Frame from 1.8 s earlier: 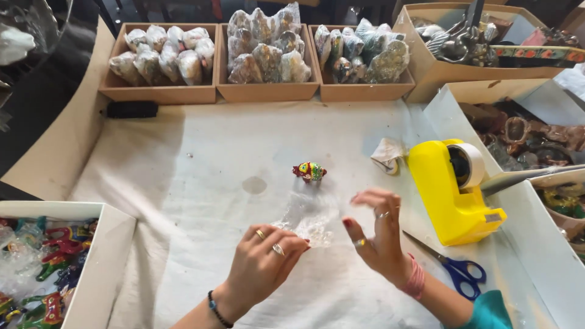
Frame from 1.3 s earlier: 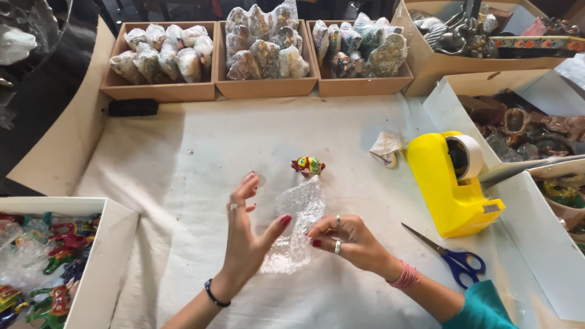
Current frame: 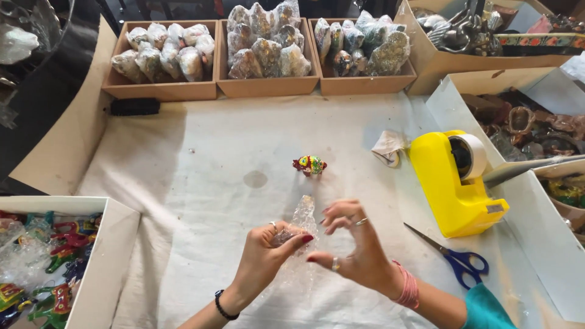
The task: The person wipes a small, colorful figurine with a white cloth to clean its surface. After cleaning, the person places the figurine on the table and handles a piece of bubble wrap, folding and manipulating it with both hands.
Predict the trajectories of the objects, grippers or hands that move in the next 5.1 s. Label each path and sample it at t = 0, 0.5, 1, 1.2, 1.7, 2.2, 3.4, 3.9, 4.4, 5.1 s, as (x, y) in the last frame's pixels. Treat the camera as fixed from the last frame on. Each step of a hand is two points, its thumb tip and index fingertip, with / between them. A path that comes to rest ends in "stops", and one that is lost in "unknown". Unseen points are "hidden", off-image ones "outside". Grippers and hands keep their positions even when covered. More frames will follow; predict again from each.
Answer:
clear bubble wrap piece: (298, 239) (309, 244) (309, 258) (310, 258) (312, 264) (310, 267) (312, 269) (309, 261) (307, 263) (329, 281)
left hand: (304, 236)/(306, 239) (298, 235)/(306, 232) (305, 245)/(312, 243) (305, 245)/(314, 242) (312, 252)/(317, 252) (312, 256)/(314, 254) (310, 257)/(309, 256) (308, 273)/(303, 268) (314, 272)/(295, 278) (344, 280)/(335, 271)
right hand: (312, 255)/(328, 214) (329, 233)/(327, 222) (323, 243)/(318, 234) (324, 240)/(322, 234) (328, 241)/(327, 236) (325, 246)/(323, 240) (318, 259)/(319, 249) (333, 246)/(327, 251) (336, 239)/(331, 243) (324, 310)/(318, 311)

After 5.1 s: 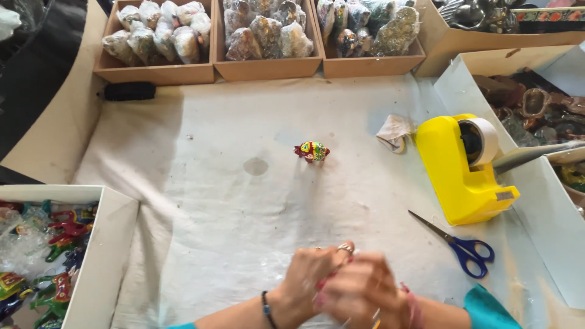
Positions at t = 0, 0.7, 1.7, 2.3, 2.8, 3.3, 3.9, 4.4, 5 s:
clear bubble wrap piece: (334, 270) (331, 258) (329, 231) (328, 234) (331, 242) (327, 234) (330, 236) (331, 234) (333, 244)
left hand: (349, 269)/(340, 260) (334, 232)/(337, 235) (319, 218)/(325, 231) (324, 225)/(329, 233) (329, 229)/(322, 240) (330, 236)/(335, 231) (332, 242)/(333, 236) (335, 241)/(335, 237) (341, 248)/(342, 245)
right hand: (329, 301)/(324, 304) (351, 250)/(368, 199) (355, 226)/(357, 216) (339, 234)/(340, 220) (342, 239)/(344, 231) (362, 223)/(366, 219) (349, 229)/(349, 227) (348, 235)/(355, 223) (351, 235)/(353, 230)

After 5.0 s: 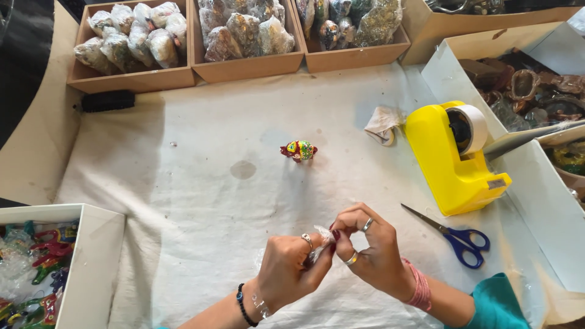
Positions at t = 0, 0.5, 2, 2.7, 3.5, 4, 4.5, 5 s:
clear bubble wrap piece: (320, 245) (322, 232) (324, 246) (326, 263) (317, 269) (283, 239) (319, 259) (312, 262)
left hand: (328, 249)/(328, 246) (312, 236)/(326, 225) (297, 215)/(303, 220) (326, 239)/(320, 217) (325, 250)/(326, 220) (312, 253)/(313, 251) (317, 238)/(322, 237) (313, 231)/(316, 233)
right hand: (337, 235)/(339, 229) (346, 230)/(347, 210) (341, 228)/(333, 240) (339, 223)/(334, 217) (346, 228)/(346, 224) (342, 247)/(346, 224) (342, 241)/(344, 225) (341, 236)/(345, 226)

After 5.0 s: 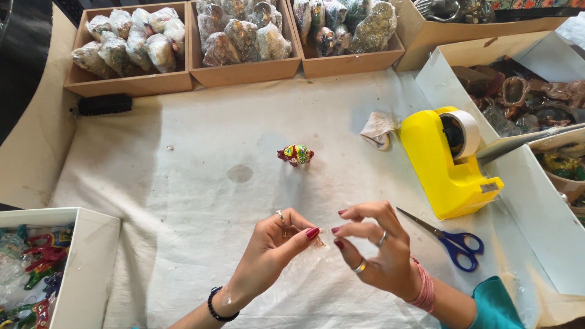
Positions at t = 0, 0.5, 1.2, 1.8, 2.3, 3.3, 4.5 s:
clear bubble wrap piece: (309, 263) (311, 264) (302, 259) (307, 255) (306, 253) (316, 247) (317, 243)
left hand: (310, 232)/(313, 234) (310, 231)/(318, 234) (305, 240)/(323, 237) (321, 242)/(321, 228) (315, 233)/(314, 235) (315, 235)/(317, 235) (305, 232)/(304, 234)
right hand: (337, 237)/(341, 227) (328, 239)/(333, 231) (348, 219)/(347, 227) (336, 225)/(332, 226) (328, 238)/(333, 230) (336, 234)/(335, 227) (374, 214)/(353, 204)

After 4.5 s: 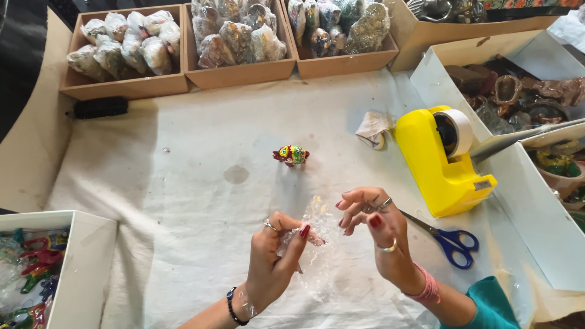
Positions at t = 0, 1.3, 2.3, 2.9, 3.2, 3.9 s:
clear bubble wrap piece: (315, 242) (304, 244) (305, 265) (312, 281) (288, 269) (264, 256)
left hand: (304, 231)/(302, 233) (282, 223)/(283, 226) (314, 254)/(313, 243) (319, 268)/(328, 259) (339, 288)/(350, 284) (311, 235)/(318, 230)
right hand: (372, 213)/(351, 203) (346, 222)/(335, 232) (344, 231)/(337, 224) (333, 243)/(334, 246) (345, 207)/(342, 211) (302, 310)/(290, 314)

